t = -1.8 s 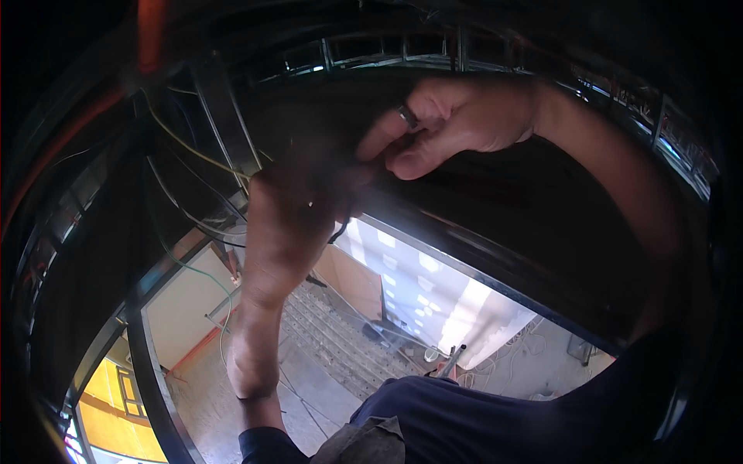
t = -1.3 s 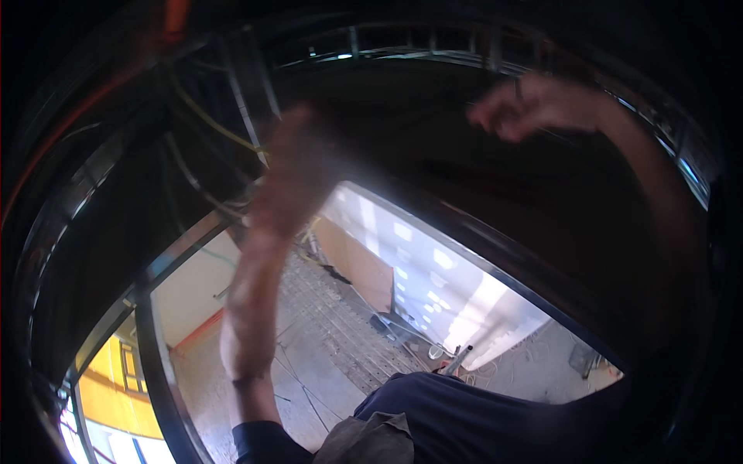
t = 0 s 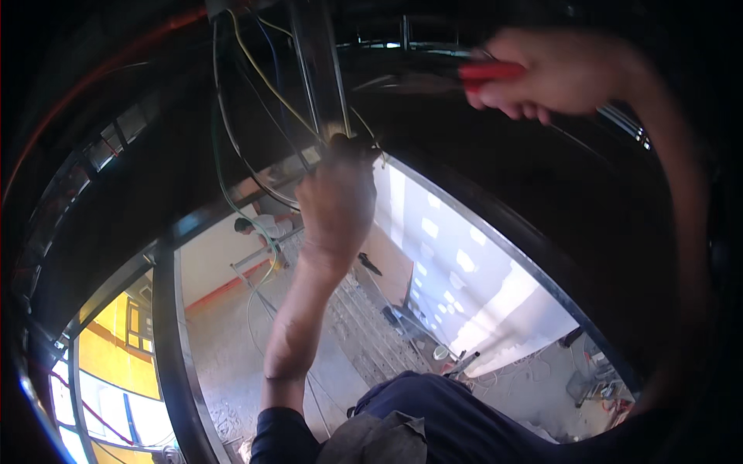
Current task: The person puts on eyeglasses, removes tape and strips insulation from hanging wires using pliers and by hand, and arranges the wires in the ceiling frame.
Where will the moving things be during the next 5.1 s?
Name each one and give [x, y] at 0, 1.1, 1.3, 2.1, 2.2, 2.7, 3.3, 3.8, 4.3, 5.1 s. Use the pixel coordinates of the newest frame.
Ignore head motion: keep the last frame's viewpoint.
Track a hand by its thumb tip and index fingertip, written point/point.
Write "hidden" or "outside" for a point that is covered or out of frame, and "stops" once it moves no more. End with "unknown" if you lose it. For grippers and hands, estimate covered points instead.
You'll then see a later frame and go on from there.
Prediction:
red-handled pliers: [460, 77] [424, 262] [412, 266] [391, 265] [391, 264] [383, 266] [378, 274] [379, 260] [377, 282] [369, 284]
yellow wire: [276, 95] [260, 147] [256, 148] [262, 166] [261, 167] [259, 164] [258, 163] [249, 159] stops
white wire: [236, 145] [214, 161] [205, 164] [185, 193] [185, 194] [183, 194] [183, 191] [180, 190] [182, 184] [184, 184]
left hand: [369, 155]/[365, 151] [298, 214]/[316, 200] [297, 224]/[311, 213] [294, 252]/[307, 229] [293, 251]/[307, 231] [293, 251]/[304, 237] [295, 249]/[304, 233] [291, 240]/[304, 233] [284, 227]/[301, 222] [287, 227]/[297, 223]
right hand: [480, 103]/[493, 106] [426, 282]/[412, 291] [427, 280]/[411, 287] [419, 278]/[402, 279] [418, 275]/[400, 279] [414, 274]/[393, 293] [411, 281]/[389, 303] [398, 291]/[391, 281] [391, 296]/[377, 295] [392, 300]/[360, 311]

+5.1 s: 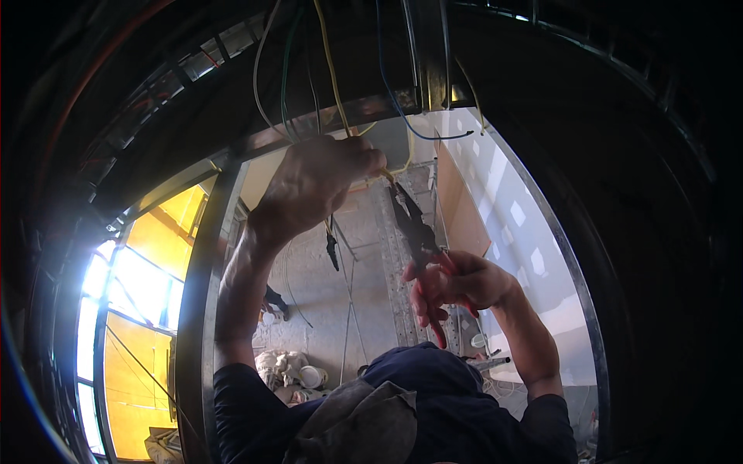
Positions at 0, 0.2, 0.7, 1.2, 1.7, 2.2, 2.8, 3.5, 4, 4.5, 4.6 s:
red-handled pliers: [426, 253] [429, 249] [448, 203] [440, 260] [433, 258] [431, 256] [454, 203] [447, 242] [439, 231] [449, 217] [446, 227]
yellow wire: [334, 84] [330, 81] [333, 72] [326, 70] [323, 68] [320, 69] [328, 67] [353, 71] [346, 74] [355, 85] [327, 81]
white wire: [257, 99] [255, 97] [253, 92] [257, 91] [258, 88] [259, 92] [262, 88] [272, 93] [270, 108] [271, 120] [262, 118]
left hand: [359, 164]/[370, 163] [361, 163]/[372, 161] [374, 160]/[377, 158] [370, 162]/[376, 161] [361, 172]/[373, 161] [363, 176]/[375, 168] [371, 170]/[383, 163] [379, 166]/[381, 157] [370, 194]/[370, 182] [375, 222]/[373, 209] [377, 223]/[374, 208]
right hand: [441, 279]/[405, 276] [442, 277]/[407, 271] [458, 217]/[462, 199] [447, 280]/[426, 272] [451, 284]/[414, 279] [453, 276]/[409, 280] [465, 218]/[470, 199] [453, 261]/[430, 268] [445, 252]/[440, 245] [466, 229]/[464, 207] [456, 242]/[454, 222]

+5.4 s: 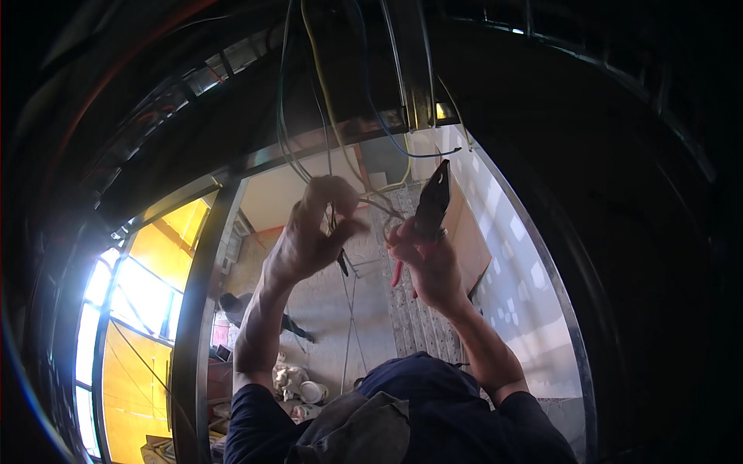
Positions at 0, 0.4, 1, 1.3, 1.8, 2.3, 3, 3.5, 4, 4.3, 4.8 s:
red-handled pliers: [426, 224] [483, 254] [446, 241] [442, 251] [452, 270] [472, 276] [459, 238] [449, 214] [452, 195] [432, 193] [435, 203]
yellow wire: [327, 102] [395, 65] [367, 64] [368, 49] [369, 68] [393, 91] stops
white wire: [282, 139] [264, 130] [300, 136] [328, 112] [303, 127] [331, 132] [360, 121] [360, 121] [360, 121] [358, 119] [346, 115]
spliced bunch of black and green wires: [329, 151] [329, 151] [329, 151] [329, 151] [329, 151] [329, 151] [329, 151] [329, 151] [378, 172] [374, 168] [368, 166]
piece of black electrical tape: [342, 263] [342, 263] [342, 263] [342, 263] [342, 263] [342, 263] [342, 263] [342, 263] [394, 248] [398, 230] [399, 217]
left hand: [369, 229]/[360, 208] [349, 188]/[355, 178] [372, 234]/[368, 230] [290, 229]/[302, 219] [249, 289]/[221, 267] [280, 284]/[274, 266] [387, 284]/[380, 268] [387, 260]/[388, 245] [367, 199]/[381, 204] [367, 194]/[387, 188] [372, 192]/[385, 193]
right hand: [392, 251]/[398, 236] [441, 274]/[452, 259] [429, 250]/[432, 247] [425, 261]/[428, 257] [434, 276]/[436, 271] [457, 279]/[458, 273] [440, 253]/[424, 235] [417, 238]/[413, 212] [419, 213]/[423, 199] [400, 213]/[402, 204] [410, 211]/[405, 209]

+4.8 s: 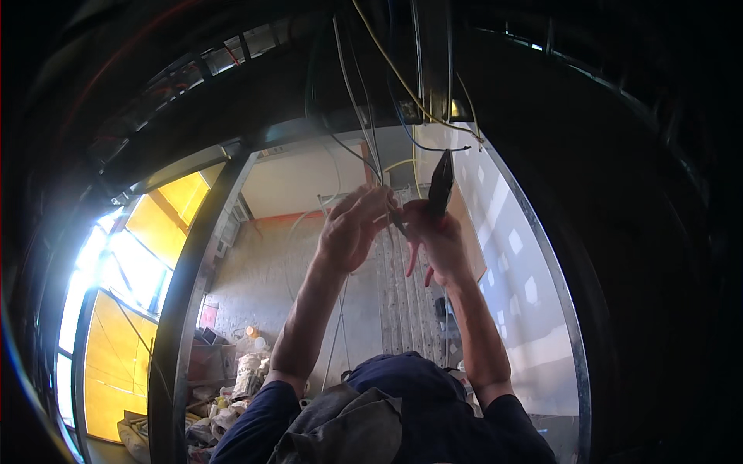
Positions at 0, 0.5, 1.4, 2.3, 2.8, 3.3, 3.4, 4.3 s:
red-handled pliers: [437, 209] [429, 198] [424, 195] [411, 201] [414, 224] [454, 253] [427, 240] [438, 239]
white wire: [355, 107] [356, 111] [344, 112] [340, 126] [345, 119] stops
spliced bunch of black and green wires: [371, 162] [374, 165] [371, 159] [362, 162] [362, 159] [367, 152] stops
piece of black electrical tape: [397, 218] [389, 202] [393, 204] [393, 222] [398, 214] [412, 197] [412, 197] [408, 207]
left hand: [374, 189]/[387, 192] [376, 188]/[375, 187] [383, 202]/[388, 188] [377, 220]/[378, 212] [381, 212]/[388, 205] [393, 199]/[397, 194] [397, 200]/[400, 193] [382, 201]/[391, 199]
right hand: [410, 214]/[405, 211] [401, 209]/[399, 216] [402, 216]/[402, 218] [396, 222]/[402, 236] [404, 226]/[400, 237] [417, 234]/[432, 223] [414, 219]/[423, 207] [407, 240]/[404, 241]

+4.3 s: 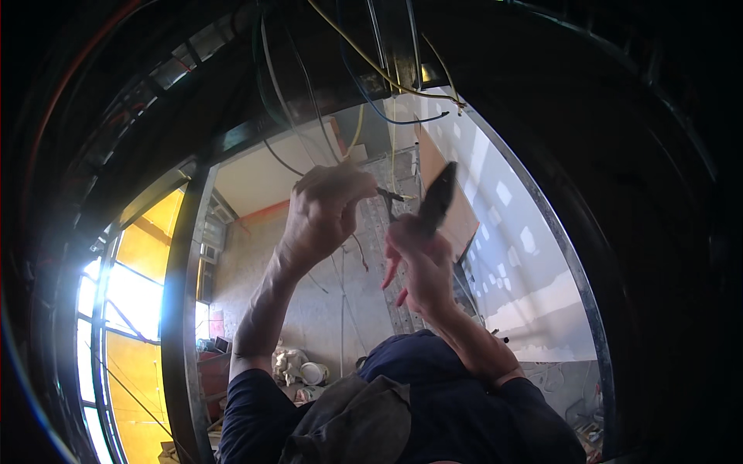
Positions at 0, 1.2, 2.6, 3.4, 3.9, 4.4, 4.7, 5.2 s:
red-handled pliers: [427, 220] [468, 192] [481, 293] [500, 327] [471, 304] [543, 293] [510, 292] [460, 302]
spliced bunch of black and green wires: [329, 142] [323, 151] [326, 150] [315, 143] [330, 131] [353, 160] stops
piece of black electrical tape: [389, 202] [394, 214] [408, 250] [479, 318] [415, 260] [500, 216] [492, 202] hidden
left hand: [360, 190]/[368, 187] [348, 201]/[350, 199] [351, 204]/[351, 200] [346, 190]/[348, 186] [364, 188]/[370, 174] [463, 282]/[486, 241] [458, 251]/[469, 230] [616, 111]/[626, 105]
right hand: [394, 228]/[391, 228] [424, 194]/[425, 202] [461, 298]/[462, 302] [489, 327]/[488, 329] [429, 311]/[432, 304] [479, 290]/[474, 271] [457, 299]/[450, 264] [443, 319]/[450, 313]

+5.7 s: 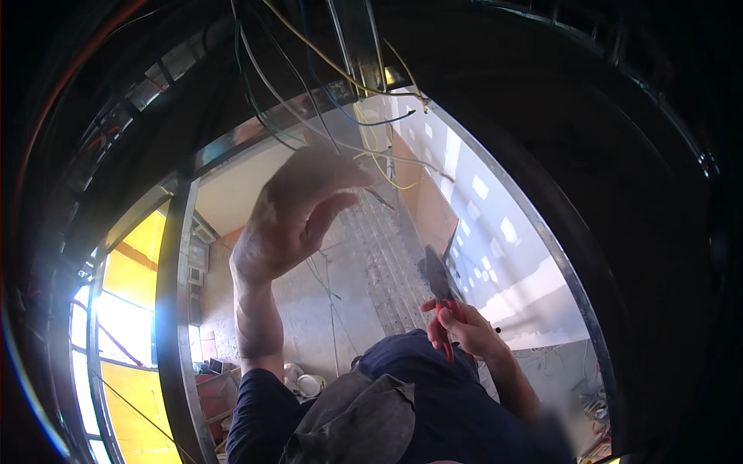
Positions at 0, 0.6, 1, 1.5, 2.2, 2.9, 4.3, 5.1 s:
red-handled pliers: [442, 298] [412, 273] [394, 265] [394, 267] [404, 246] [382, 271] [408, 241] [400, 257]
spliced bunch of black and green wires: [329, 136] [319, 142] [316, 150] [316, 150] [305, 148] [296, 158] [297, 148] [299, 156]
left hand: [350, 195]/[366, 174] [341, 199]/[349, 188] [328, 197]/[343, 194] [324, 202]/[341, 195] [327, 191]/[334, 190] [322, 206]/[325, 204] [339, 183]/[343, 181] [328, 191]/[334, 195]
right hand: [440, 309]/[422, 308] [422, 288]/[394, 290] [411, 284]/[378, 290] [408, 287]/[378, 294] [415, 260]/[407, 237] [402, 292]/[370, 296] [415, 267]/[397, 249] [424, 278]/[392, 288]

